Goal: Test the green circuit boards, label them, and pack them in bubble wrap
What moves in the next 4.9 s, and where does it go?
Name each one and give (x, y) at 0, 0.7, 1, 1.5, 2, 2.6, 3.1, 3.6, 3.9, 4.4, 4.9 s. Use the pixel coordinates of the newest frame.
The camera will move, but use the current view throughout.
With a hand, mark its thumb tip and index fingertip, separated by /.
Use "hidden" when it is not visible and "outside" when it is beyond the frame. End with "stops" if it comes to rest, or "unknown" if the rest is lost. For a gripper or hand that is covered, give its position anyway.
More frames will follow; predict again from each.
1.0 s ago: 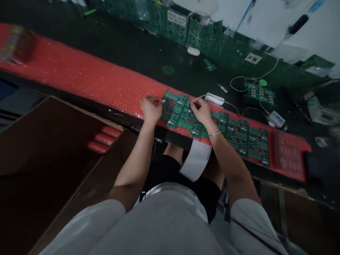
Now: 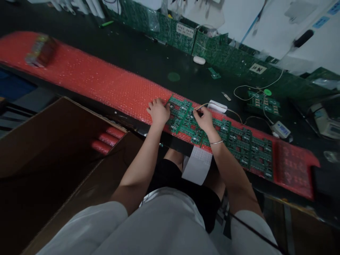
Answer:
test cable with plug: (212, 103) (217, 101) (228, 77) (220, 92) stops
red bubble wrap bundle: (294, 168) (294, 168) (294, 168) (299, 164) (303, 164) (310, 157) (277, 151) (273, 150) (271, 149) (259, 141) (238, 139)
left hand: (167, 105)/(164, 102) (176, 112)/(173, 107) (176, 110)/(172, 104) (249, 158)/(250, 146) (287, 180)/(284, 165) (265, 160)/(262, 143) (248, 147)/(247, 137) (255, 158)/(254, 145) (234, 148)/(235, 134) (230, 140)/(230, 127) (220, 144)/(221, 133)
right hand: (194, 111)/(194, 110) (197, 102)/(198, 101) (213, 69)/(214, 75) (293, 157)/(302, 157) (299, 166)/(308, 155) (306, 156)/(297, 145) (255, 150)/(264, 134) unknown

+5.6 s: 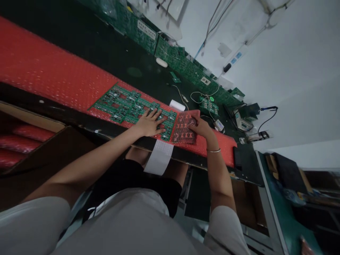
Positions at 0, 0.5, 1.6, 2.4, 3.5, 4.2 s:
red bubble wrap bundle: (186, 127) (176, 120) (170, 120) (166, 114) (157, 116) (171, 117)
left hand: (164, 130)/(166, 119) (159, 123)/(162, 113) (149, 122)/(152, 115) (145, 118)/(145, 107) (144, 118)/(147, 110) (147, 125)/(149, 116)
right hand: (189, 126)/(191, 116) (167, 115)/(173, 106) (174, 117)/(181, 104) (157, 108)/(163, 104) (158, 115)/(174, 102) (172, 113)/(176, 101)

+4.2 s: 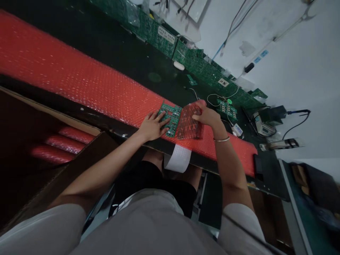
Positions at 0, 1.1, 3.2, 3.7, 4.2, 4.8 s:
red bubble wrap bundle: (190, 121) (168, 117) (165, 204) (174, 183) (185, 155) outside
left hand: (167, 128)/(169, 119) (161, 104)/(153, 111) (165, 208)/(163, 194) outside/(158, 219) unknown
right hand: (192, 117)/(195, 104) (172, 112)/(174, 116) (180, 189)/(179, 187) unknown

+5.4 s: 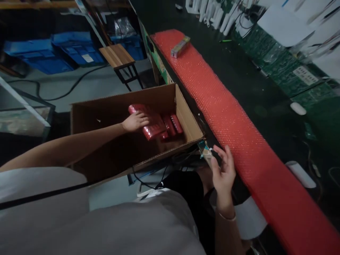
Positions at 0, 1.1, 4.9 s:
right hand: (212, 158)/(225, 145) (225, 168)/(235, 159) outside

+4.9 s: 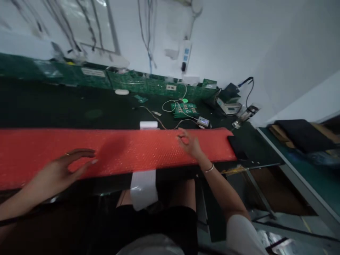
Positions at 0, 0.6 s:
left hand: (98, 159)/(106, 148) (190, 114)/(189, 108)
right hand: (177, 139)/(176, 131) (205, 140)/(204, 137)

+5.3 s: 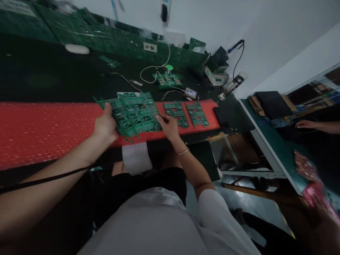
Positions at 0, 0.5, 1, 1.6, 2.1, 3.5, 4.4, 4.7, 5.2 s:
test cable with plug: (133, 86) (133, 86) (133, 86) (133, 86) (133, 86) (133, 86) (133, 87) (160, 75) (227, 89)
green circuit board: (142, 112) (151, 117) (153, 117) stops
green circuit board: (133, 115) (130, 117) (127, 119) (127, 124) (130, 121) stops
green circuit board: (124, 118) (99, 121) (73, 123) (84, 125) (87, 124) (102, 121) (99, 121) stops
right hand: (155, 115)/(155, 118) (147, 120)/(150, 119) (135, 118)/(137, 117) (130, 126)/(133, 117) (156, 122)/(164, 113) (176, 118)/(184, 113) (156, 127)/(155, 120) (147, 87)/(143, 83) (248, 52)/(246, 52)

